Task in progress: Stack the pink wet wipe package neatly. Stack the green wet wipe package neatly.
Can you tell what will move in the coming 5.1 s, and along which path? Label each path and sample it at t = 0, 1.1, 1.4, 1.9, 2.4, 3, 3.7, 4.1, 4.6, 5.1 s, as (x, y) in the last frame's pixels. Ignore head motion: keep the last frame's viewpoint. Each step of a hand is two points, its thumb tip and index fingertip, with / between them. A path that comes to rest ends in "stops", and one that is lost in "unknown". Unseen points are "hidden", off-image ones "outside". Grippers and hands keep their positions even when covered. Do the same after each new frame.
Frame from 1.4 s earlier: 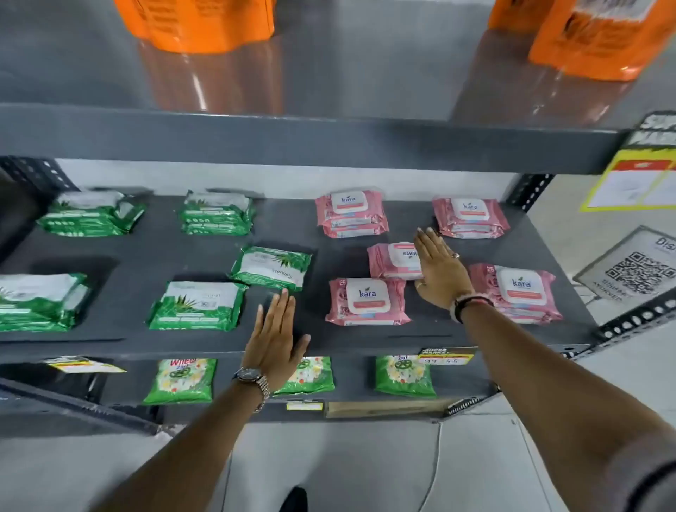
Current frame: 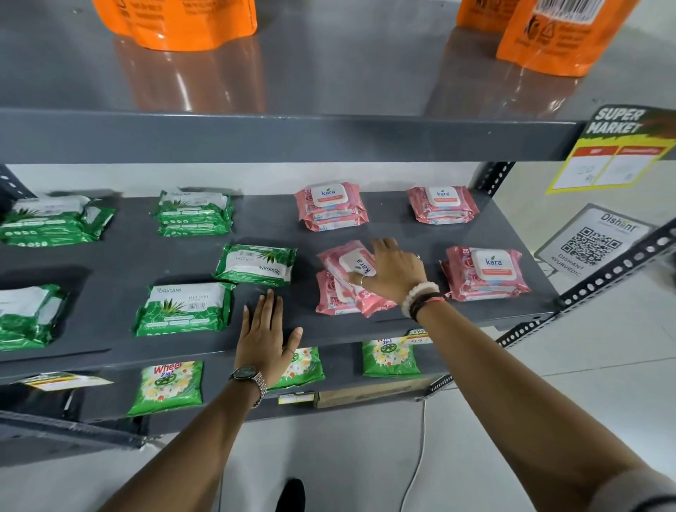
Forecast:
green wet wipe package: (256, 264) (256, 264) (256, 264) (251, 263) (213, 267) (176, 297) (180, 305) (167, 294) (179, 293) (179, 293)
left hand: (298, 325)/(277, 299) (298, 327)/(278, 300) (291, 327)/(274, 295) (126, 338)/(111, 311) (115, 344)/(104, 318) (117, 344)/(107, 322) (120, 344)/(109, 320) (118, 344)/(106, 319) (158, 305)/(144, 270) (207, 299)/(198, 268)
right hand: (349, 275)/(372, 246) (355, 288)/(355, 250) (354, 297)/(357, 250) (253, 287)/(259, 236) (200, 288)/(216, 243) (155, 306)/(174, 256) (201, 301)/(163, 278) (155, 309)/(167, 266) (241, 264)/(267, 230) (336, 266)/(355, 244)

